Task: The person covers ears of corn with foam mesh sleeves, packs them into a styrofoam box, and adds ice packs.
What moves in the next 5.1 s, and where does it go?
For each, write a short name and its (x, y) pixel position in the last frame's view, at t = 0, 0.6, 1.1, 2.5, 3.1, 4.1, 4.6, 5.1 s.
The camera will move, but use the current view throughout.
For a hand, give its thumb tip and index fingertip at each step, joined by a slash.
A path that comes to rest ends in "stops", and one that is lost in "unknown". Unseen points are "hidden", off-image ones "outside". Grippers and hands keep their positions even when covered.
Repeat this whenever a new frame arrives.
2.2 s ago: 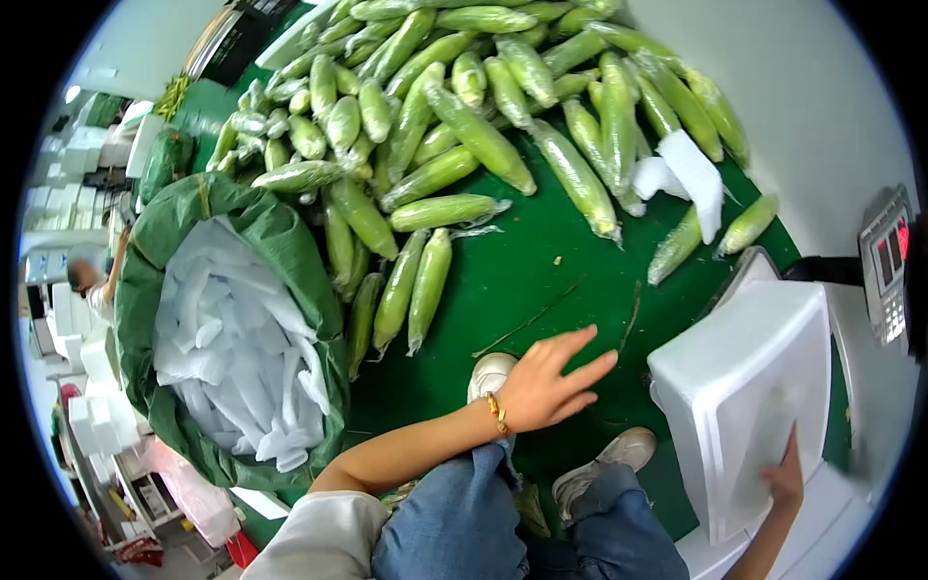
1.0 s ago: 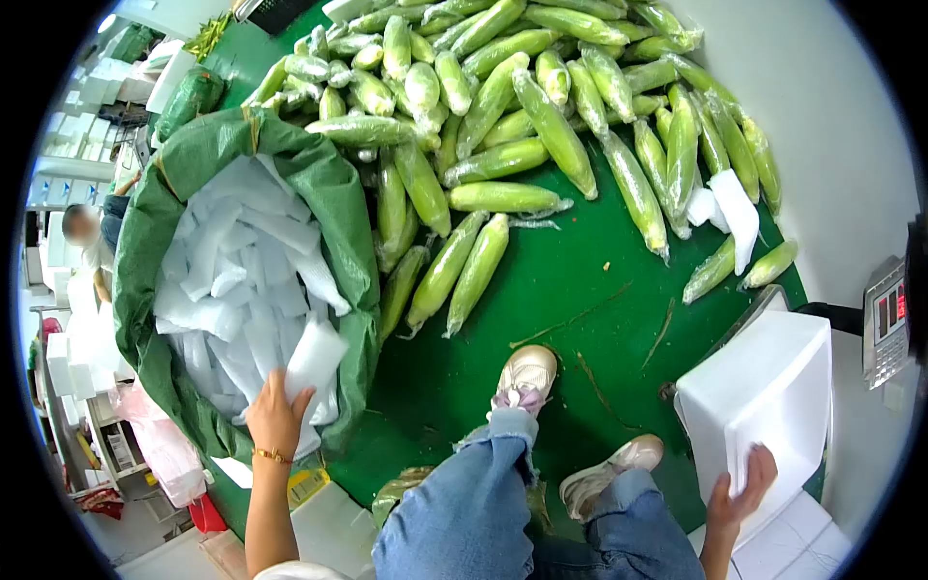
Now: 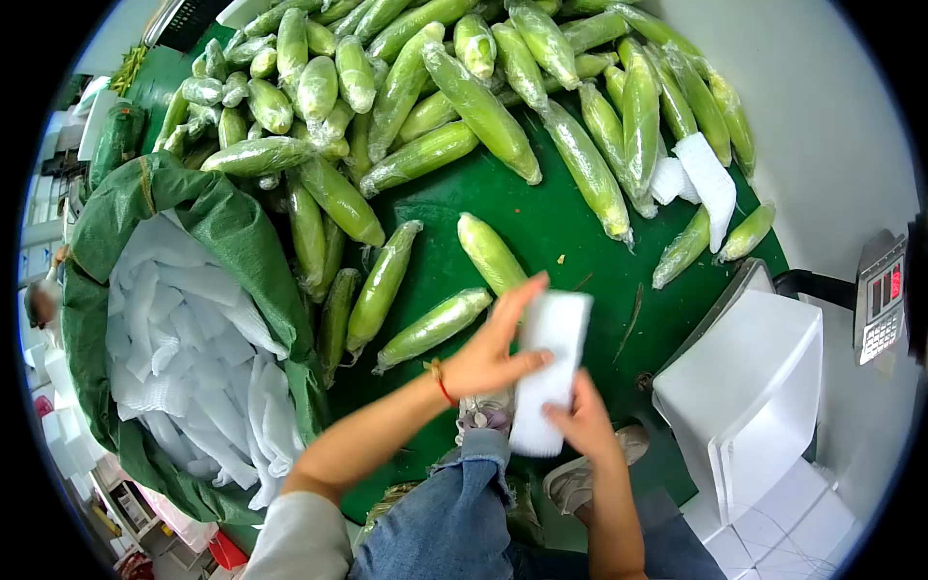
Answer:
white foam mesh sleeve: (551, 373) (559, 451) (574, 448) (545, 327) (730, 505) hidden hidden hidden
plastic-wrapped ear of corn: (493, 258) (493, 258) (493, 258) (551, 332) (819, 555) hidden hidden hidden
left hand: (537, 363)/(555, 304) (555, 401)/(548, 376) (542, 400)/(553, 387) (508, 281)/(510, 290) (751, 473)/(794, 392) (584, 373)/(607, 329) (361, 342)/(360, 322) (509, 429)/(516, 376)
right hand: (548, 407)/(559, 368) (558, 400)/(551, 368) (580, 367)/(570, 367) (558, 290)/(545, 292) (778, 478)/(732, 449) (796, 431)/(817, 403) (570, 496)/(555, 470) (565, 437)/(561, 395)

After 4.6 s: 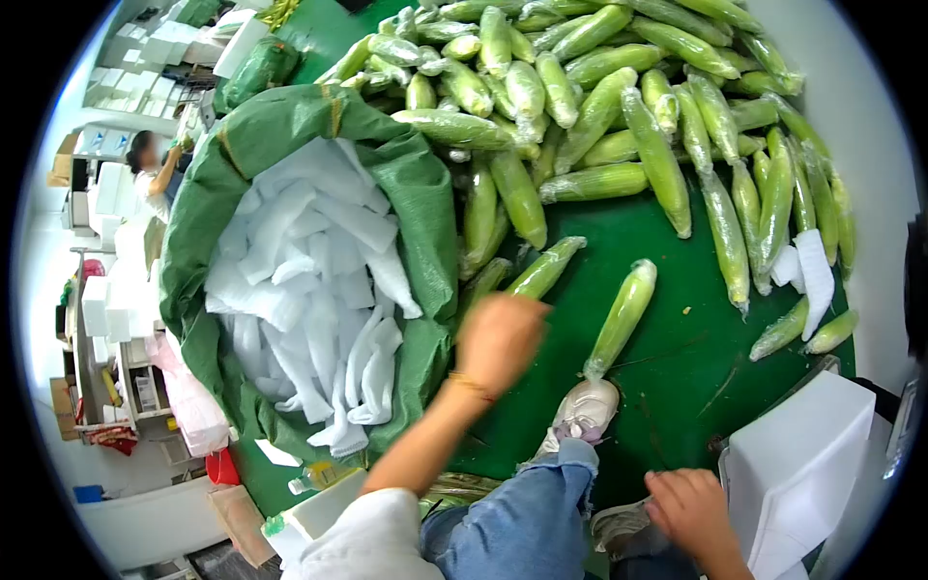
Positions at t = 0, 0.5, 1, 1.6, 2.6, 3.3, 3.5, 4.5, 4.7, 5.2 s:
white styrofoam box: (798, 476) (798, 476) (798, 476) (798, 476) (798, 476) (800, 456) stops
white foam mesh sleeve: hidden (690, 418) (645, 468) (683, 345) (643, 393) hidden hidden hidden hidden hidden
white foam mesh sleeve: hidden (426, 195) (597, 267) (597, 267) (597, 267) (597, 267) (597, 267) (546, 420) (525, 338) (601, 394)
plastic-wrapped ear of corn: (621, 319) (621, 319) (621, 319) (658, 342) (624, 399) hidden hidden hidden hidden hidden
plastic-wrapped ear of corn: (542, 274) (542, 274) (542, 274) (542, 274) (542, 274) (542, 274) (542, 274) (542, 274) (542, 274) (599, 378)
left hand: (519, 323)/(525, 305) (626, 434)/(651, 388) (659, 407)/(653, 396) (672, 319)/(675, 310) (662, 322)/(680, 320) (769, 504)/(791, 511) (771, 480)/(794, 489) (530, 379)/(524, 377) (494, 323)/(493, 307) (573, 338)/(583, 338)
right hand: (647, 512)/(648, 481) (678, 446)/(681, 413) (664, 416)/(662, 396) (684, 348)/(682, 342) (715, 345)/(707, 331) (782, 477)/(798, 460) (783, 472)/(805, 449) (562, 366)/(551, 367) (534, 339)/(538, 322) (619, 359)/(615, 347)

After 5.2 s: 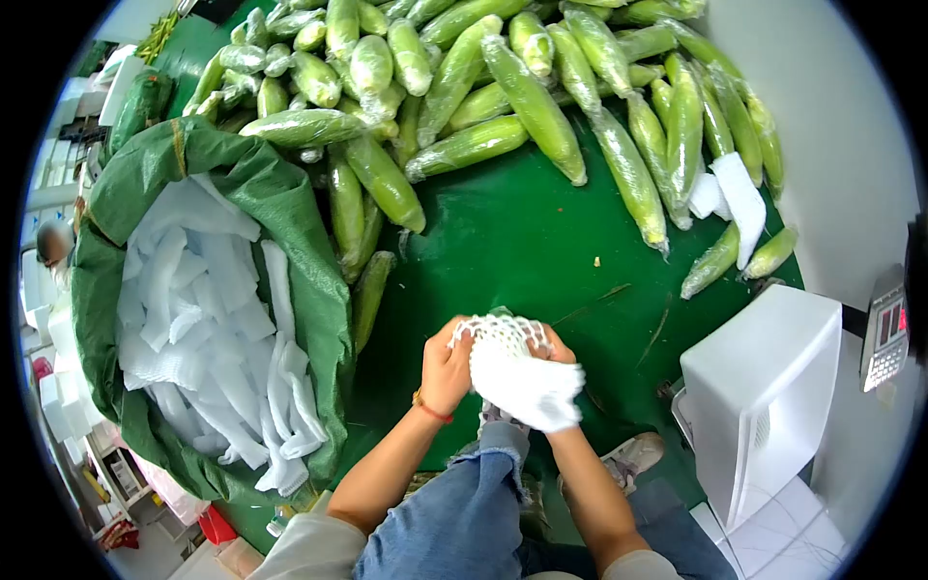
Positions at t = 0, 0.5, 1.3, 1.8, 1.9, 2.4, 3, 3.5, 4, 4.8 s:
white styrofoam box: (758, 399) (758, 399) (782, 389) (763, 393) stops
white foam mesh sleeve: (519, 374) (489, 347) (753, 408) hidden hidden hidden hidden hidden hidden hidden
white foam mesh sleeve: (741, 203) (741, 203) (741, 203) (734, 183) (729, 187) (605, 270) (493, 322) (519, 278) (547, 345) (512, 286)
white foam mesh sleeve: (708, 197) (708, 197) (708, 197) (708, 197) (701, 196) (567, 298) (500, 390) (521, 341) (617, 285) (617, 285)
plastic-wrapped ear of corn: (508, 362) (505, 366) (758, 410) hidden hidden hidden hidden hidden hidden hidden
plastic-wrapped ear of corn: (371, 297) (371, 297) (371, 297) (371, 297) (371, 297) (439, 284) (474, 281) (483, 321) (505, 282) (505, 282)
left hand: (467, 327)/(479, 324) (513, 285)/(540, 285) (740, 454)/(767, 457) (478, 340)/(465, 299) (401, 338)/(365, 303) (433, 313)/(413, 288) (358, 300)/(324, 290) (495, 335)/(475, 309) (533, 329)/(525, 284) (483, 252)/(481, 247)
right hand: (525, 338)/(519, 325) (576, 300)/(570, 274) (778, 390)/(798, 369) (739, 231)/(741, 180) (708, 213)/(718, 175) (612, 277)/(621, 262) (511, 322)/(500, 317) (546, 279)/(531, 271) (555, 349)/(572, 278) (513, 275)/(514, 271)

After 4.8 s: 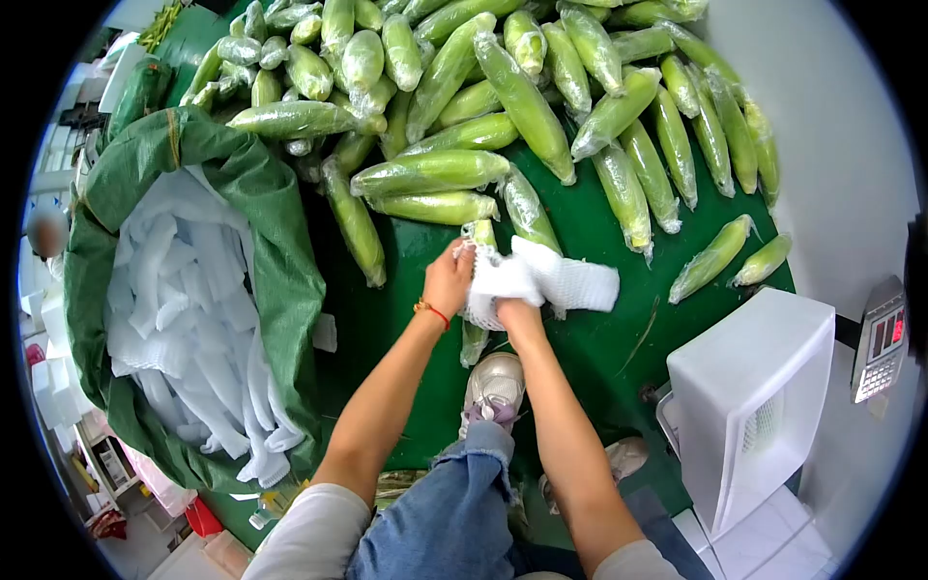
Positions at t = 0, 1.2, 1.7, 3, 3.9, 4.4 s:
white foam mesh sleeve: (496, 284) (545, 367) (610, 408) (610, 408) (610, 408) (602, 401)
white foam mesh sleeve: (570, 280) (588, 281) (533, 374) (544, 283) (523, 381) (747, 468)
plastic-wrapped ear of corn: (477, 290) (551, 358) hidden (654, 403) (654, 403) (612, 408)
plastic-wrapped ear of corn: (529, 217) (529, 217) (529, 217) (529, 217) (543, 404) (767, 478)
left hand: (467, 249)/(465, 244) (545, 278)/(531, 236) (517, 351)/(531, 334) (530, 267)/(524, 222) (553, 285)/(565, 273) (556, 404)/(605, 384)
right hand: (497, 273)/(499, 270) (565, 352)/(551, 324) (525, 387)/(568, 323) (573, 293)/(585, 266) (603, 318)/(595, 288) (750, 502)/(781, 457)

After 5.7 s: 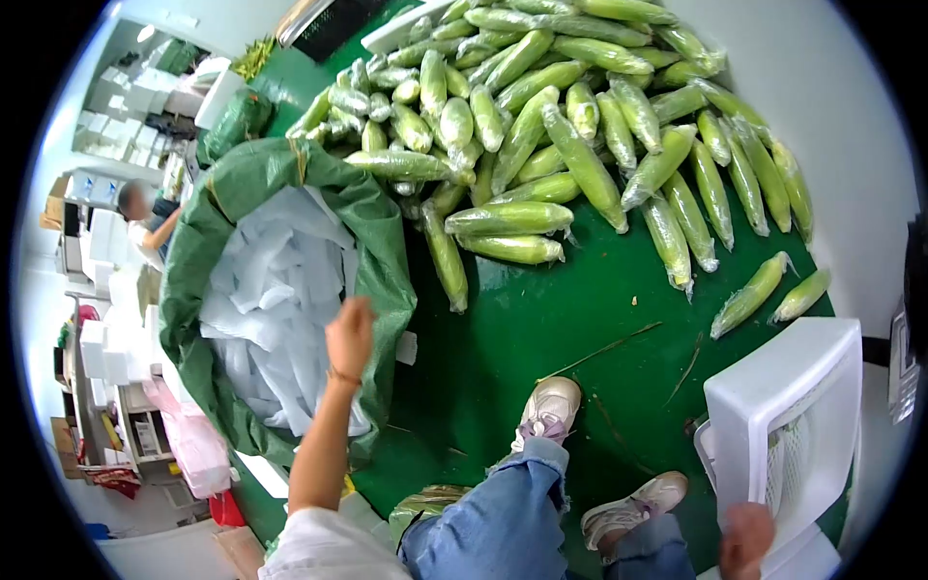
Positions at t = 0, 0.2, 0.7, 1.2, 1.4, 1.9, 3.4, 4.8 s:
white foam mesh sleeve: hidden (354, 259) (452, 324) (486, 402) (493, 400) (498, 388) (541, 386) hidden
plastic-wrapped ear of corn: (509, 219) (509, 219) (509, 219) (509, 219) (509, 219) (509, 219) (537, 394) hidden
left hand: (370, 310)/(371, 300) (357, 259)/(351, 247) (427, 295)/(406, 275) (484, 333)/(486, 326) (492, 333)/(494, 333) (510, 345)/(510, 338) (536, 351)/(543, 344) (327, 519)/(309, 503)
right hand: (727, 522)/(727, 511) (640, 501)/(634, 484) (566, 282)/(541, 279) (489, 349)/(488, 323) (498, 350)/(496, 323) (539, 341)/(536, 343) (569, 350)/(562, 349) (815, 426)/(827, 405)

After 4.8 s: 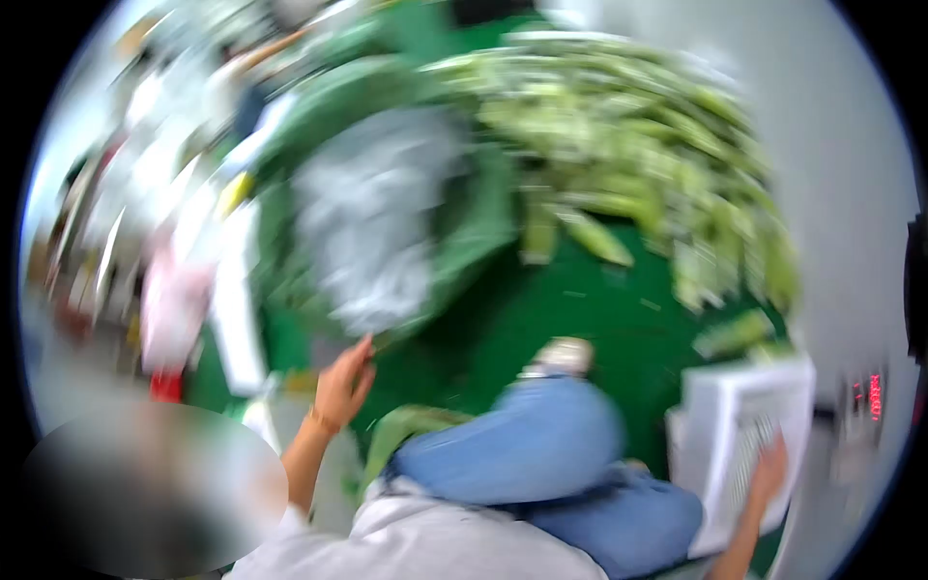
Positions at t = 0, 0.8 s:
white styrofoam box: (742, 449) (698, 480)
left hand: (353, 364)/(349, 338) (342, 394)/(335, 387)
right hand: (769, 451)/(781, 437) (711, 455)/(721, 442)

